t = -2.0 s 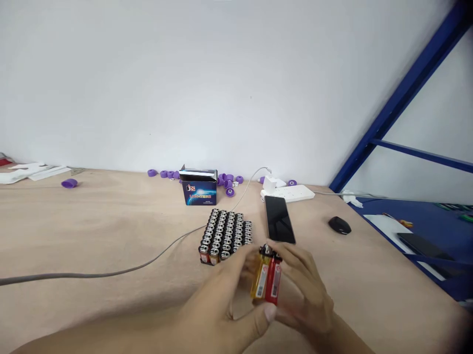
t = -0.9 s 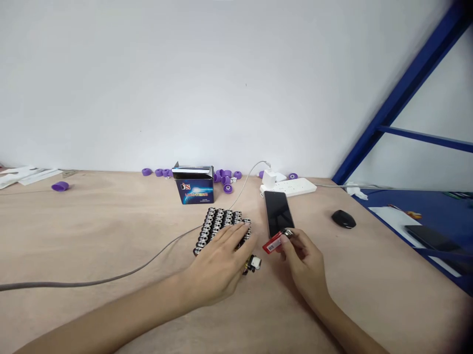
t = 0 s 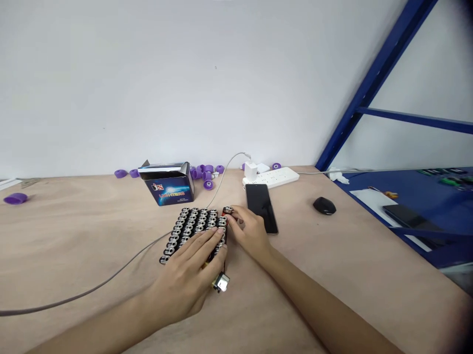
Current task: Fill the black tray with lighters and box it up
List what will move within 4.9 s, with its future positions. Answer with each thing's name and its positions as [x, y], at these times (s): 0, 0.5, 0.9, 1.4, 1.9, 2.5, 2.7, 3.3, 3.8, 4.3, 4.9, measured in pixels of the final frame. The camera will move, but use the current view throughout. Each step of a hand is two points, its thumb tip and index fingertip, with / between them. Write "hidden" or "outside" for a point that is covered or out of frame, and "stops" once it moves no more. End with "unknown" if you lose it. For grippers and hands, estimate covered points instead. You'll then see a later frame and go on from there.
yellow lighter: [220, 280] [219, 280] [217, 276] [209, 269] [235, 199] [229, 209] [228, 209] [230, 204] [232, 204] [227, 209] [224, 213]
left hand: [206, 271]/[228, 249] [208, 271]/[229, 250] [209, 269]/[226, 238] [208, 263]/[218, 229] [215, 267]/[225, 243] stops
right hand: [228, 214]/[224, 212] [231, 220]/[218, 217] [229, 277]/[211, 261] [212, 280]/[208, 268] [238, 192]/[241, 194] [230, 212]/[232, 217] [228, 211]/[232, 219] [229, 204]/[233, 204] [236, 205]/[234, 202] [229, 211]/[220, 205] [231, 222]/[219, 201]

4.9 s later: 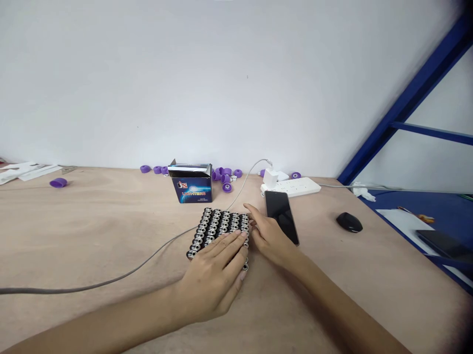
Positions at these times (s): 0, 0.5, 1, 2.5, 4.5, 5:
black tray of lighters: [220, 237] [220, 245] [219, 245] [223, 228] hidden [219, 228]
blue cardboard lighter box: [191, 184] [191, 184] [191, 184] [190, 178] [32, 321] [32, 321]
left hand: [242, 271]/[251, 249] [211, 274]/[205, 221] [190, 222]/[207, 207] [212, 183]/[166, 171] [143, 333]/[171, 231] [193, 254]/[213, 193]
right hand: [252, 227]/[240, 205] [249, 218]/[237, 215] [253, 230]/[245, 211] [252, 214]/[250, 201] unknown

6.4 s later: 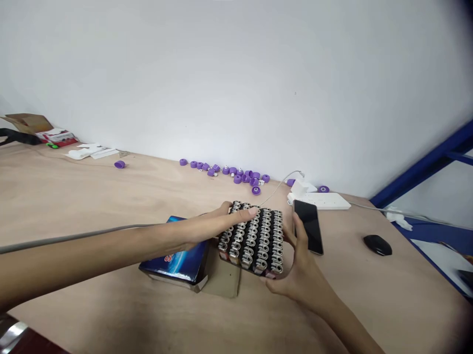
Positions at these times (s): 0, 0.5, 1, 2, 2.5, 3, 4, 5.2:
black tray of lighters: [251, 239] [243, 262] [244, 269] [245, 268] [244, 268] [244, 268] [245, 269] [228, 271]
blue cardboard lighter box: [177, 256] [177, 256] [177, 256] [159, 257] [163, 256] [161, 259] [163, 262] [161, 253]
left hand: [260, 206]/[248, 209] [264, 237]/[239, 230] [250, 282]/[238, 237] [147, 313]/[166, 327] [187, 299]/[205, 274] [161, 331]/[212, 247] [180, 285]/[191, 221] [160, 222]/[172, 220]
right hand: [264, 269]/[294, 213] [258, 295]/[280, 232] [257, 302]/[270, 241] [255, 303]/[268, 240] [255, 305]/[266, 241] [255, 303]/[266, 239] [253, 311]/[266, 240] [240, 303]/[247, 234]

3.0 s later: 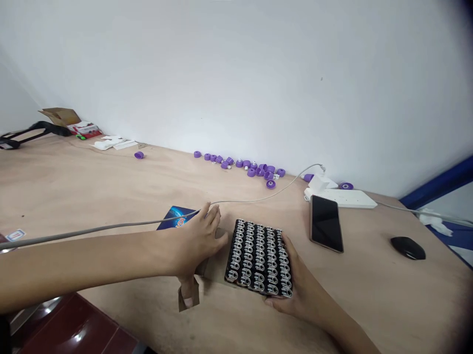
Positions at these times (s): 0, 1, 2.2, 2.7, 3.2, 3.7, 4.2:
black tray of lighters: [259, 258] [260, 259] [243, 259] [234, 252] [235, 254] [232, 257] [227, 257]
left hand: [182, 306]/[227, 235] [201, 266]/[211, 207] [179, 208]/[190, 208] stops
right hand: [269, 292]/[283, 232] [267, 299]/[282, 233] [255, 290]/[262, 226] [247, 281]/[255, 222] [243, 280]/[256, 226] [239, 284]/[253, 230] [232, 284]/[242, 229]

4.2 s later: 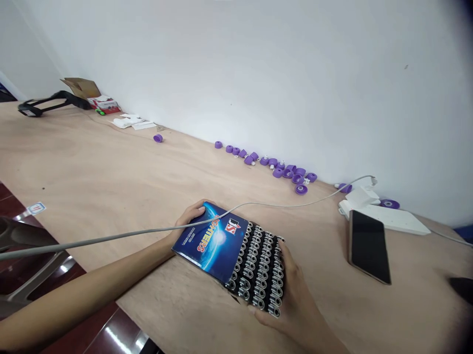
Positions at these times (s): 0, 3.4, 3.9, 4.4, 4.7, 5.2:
red lighter: hidden hidden hidden [328, 232] [329, 268] [330, 299]
yellow lighter: hidden hidden hidden [318, 228] [316, 263] [312, 289]
black tray of lighters: [256, 268] [323, 301] [328, 298] [368, 274] [376, 305] [380, 332]
blue cardboard lighter box: [211, 243] [296, 350] outside [359, 350] [353, 353] outside
left hand: [209, 207]/[216, 209] [236, 334]/[243, 300] [291, 279]/[298, 262] [306, 282]/[306, 228] [310, 330]/[322, 261] [291, 324]/[318, 297]

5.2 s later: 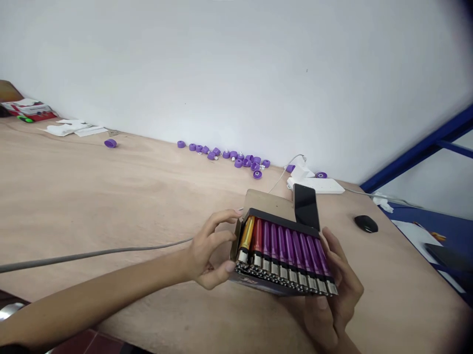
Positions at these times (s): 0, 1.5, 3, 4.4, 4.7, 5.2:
red lighter: [257, 242] [256, 240] [255, 247] [254, 246] [255, 247] [256, 254]
yellow lighter: [246, 239] [244, 237] [246, 237] [246, 244] [246, 244] [247, 255]
blue cardboard lighter box: [270, 279] [274, 278] [274, 278] [276, 278] [279, 279] [280, 280]
left hand: [232, 268]/[243, 239] [232, 265]/[256, 258] [257, 238]/[257, 216] [253, 278]/[268, 213] [255, 280]/[266, 224] [259, 290]/[290, 230]
right hand: [309, 285]/[321, 250] [326, 281]/[315, 240] [323, 282]/[314, 237] [308, 290]/[309, 227] [311, 290]/[306, 227] [303, 295]/[298, 248]

